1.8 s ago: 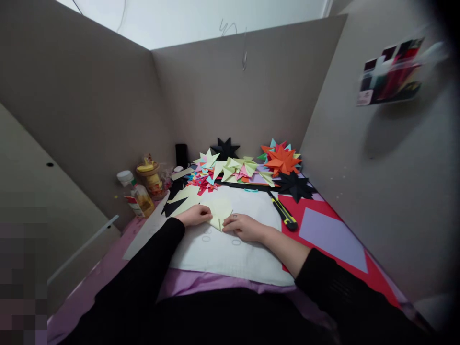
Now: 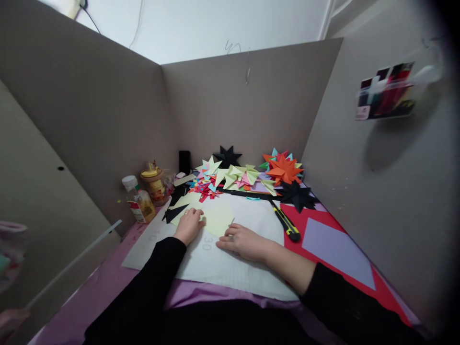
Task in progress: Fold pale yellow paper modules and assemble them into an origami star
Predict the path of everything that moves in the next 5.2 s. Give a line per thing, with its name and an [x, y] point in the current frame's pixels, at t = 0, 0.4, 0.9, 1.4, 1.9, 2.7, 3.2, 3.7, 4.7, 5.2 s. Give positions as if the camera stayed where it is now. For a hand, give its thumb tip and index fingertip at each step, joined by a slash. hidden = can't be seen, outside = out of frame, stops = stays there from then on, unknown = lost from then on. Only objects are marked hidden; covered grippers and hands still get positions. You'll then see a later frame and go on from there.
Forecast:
pale yellow folded paper: [218, 219] [217, 220] [217, 218] [217, 218] [226, 222] [230, 230] [228, 229] [230, 220] [229, 225] [227, 231]
left hand: [202, 222]/[203, 214] [215, 257]/[220, 234] [217, 247]/[218, 221] [220, 233]/[222, 227] [215, 222]/[216, 220] [211, 220]/[213, 218] [207, 217]/[207, 213] [209, 218]/[209, 213] [204, 214]/[207, 212] [206, 217]/[208, 217]
right hand: [227, 248]/[217, 248] [228, 249]/[220, 247] [229, 246]/[222, 246] [234, 235]/[224, 231] [233, 223]/[228, 217] [236, 224]/[234, 224] [235, 224]/[233, 225] [238, 217]/[233, 216] [237, 220]/[231, 215] [236, 226]/[230, 223]

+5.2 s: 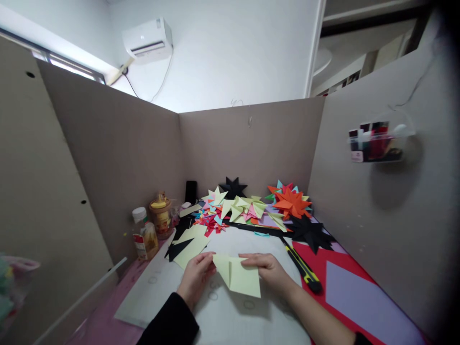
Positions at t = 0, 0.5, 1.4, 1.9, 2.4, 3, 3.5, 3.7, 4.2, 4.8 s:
pale yellow folded paper: [238, 274] [235, 275] [226, 267] [231, 263] [231, 259] [231, 265] [223, 269] [226, 270] [229, 271] [232, 290]
left hand: [215, 255]/[216, 255] [210, 251]/[210, 258] [215, 257]/[219, 261] [222, 256]/[225, 249] [220, 259]/[222, 248] [222, 264]/[226, 255] [213, 260]/[216, 255] [214, 263]/[217, 256] [218, 265]/[221, 264] [226, 273]/[228, 278]
right hand: [247, 268]/[241, 264] [247, 266]/[240, 265] [228, 265]/[229, 274] [229, 242]/[230, 250] [235, 238]/[230, 242] [231, 242]/[232, 240] [230, 270]/[222, 267] [234, 265]/[229, 271] [236, 261]/[231, 263] [230, 267]/[230, 266]

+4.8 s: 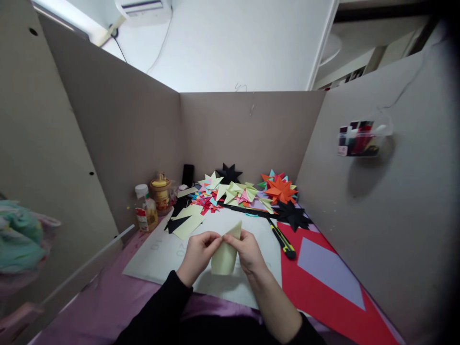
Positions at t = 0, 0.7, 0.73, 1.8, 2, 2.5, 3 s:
pale yellow folded paper: [226, 251] [222, 253] [221, 253] [202, 220] [214, 225] [223, 239] [223, 236]
left hand: [221, 239]/[223, 243] [218, 240]/[219, 244] [217, 239]/[218, 244] [181, 212]/[183, 213] [189, 217]/[190, 216] [204, 230]/[201, 220] [205, 234]/[204, 230]
right hand: [225, 234]/[225, 235] [234, 225]/[233, 232] [233, 226]/[232, 234] [248, 227]/[243, 229] [235, 232]/[238, 214] [235, 232]/[233, 223] [233, 229]/[240, 236]

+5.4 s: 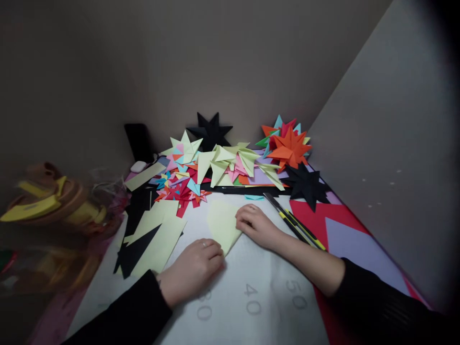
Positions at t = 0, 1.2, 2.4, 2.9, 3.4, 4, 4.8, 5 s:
right hand: [237, 224]/[238, 227] [235, 220]/[236, 222] [232, 216]/[233, 218] [232, 216]/[233, 218] [232, 216]/[233, 217] [241, 249]/[230, 233] [241, 256]/[229, 243] [243, 255]/[230, 245]

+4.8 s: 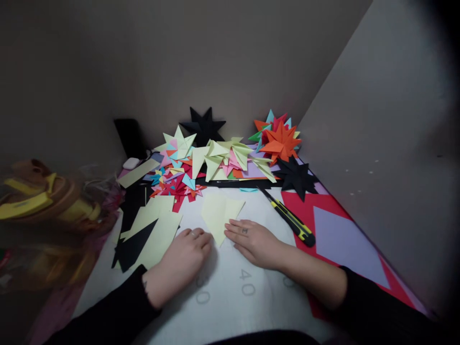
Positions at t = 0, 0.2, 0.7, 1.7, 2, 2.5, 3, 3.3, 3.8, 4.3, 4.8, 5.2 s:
pale yellow folded paper: [219, 217] [221, 215] [211, 220] [211, 220] [211, 221] [210, 220] [211, 221] [211, 222] [210, 221] [208, 220] [203, 220] [203, 225]
left hand: [207, 250]/[208, 252] [203, 236]/[211, 233] [207, 239]/[213, 236] [208, 224]/[207, 229] [208, 224]/[206, 229] [207, 222]/[205, 229] [206, 223]/[205, 229] [206, 223]/[203, 229] [200, 222]/[201, 219] [211, 265]/[210, 236] [235, 277]/[233, 238] [235, 277]/[231, 237]
right hand: [236, 245]/[224, 234] [237, 244]/[225, 235] [239, 241]/[223, 239] [240, 244]/[226, 243] [239, 246]/[225, 244] [241, 249]/[229, 249] [244, 251]/[231, 250] [247, 249]/[237, 250] [242, 266]/[235, 258] [240, 270]/[235, 257] [241, 267]/[236, 259] [243, 261]/[237, 252]

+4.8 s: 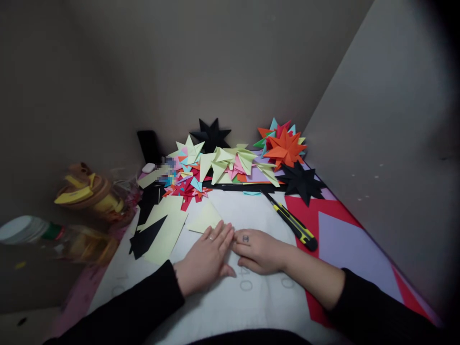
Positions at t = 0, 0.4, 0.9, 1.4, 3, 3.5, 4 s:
pale yellow folded paper: [207, 218] [207, 222] [215, 228] [214, 228] hidden [212, 209] [211, 212]
left hand: [234, 271]/[234, 236] [234, 271]/[233, 235] [230, 264]/[230, 230] [230, 263]/[222, 226] unknown
right hand: [240, 263]/[236, 256] [242, 257]/[238, 249] [242, 241]/[235, 236] [240, 240]/[234, 233] unknown

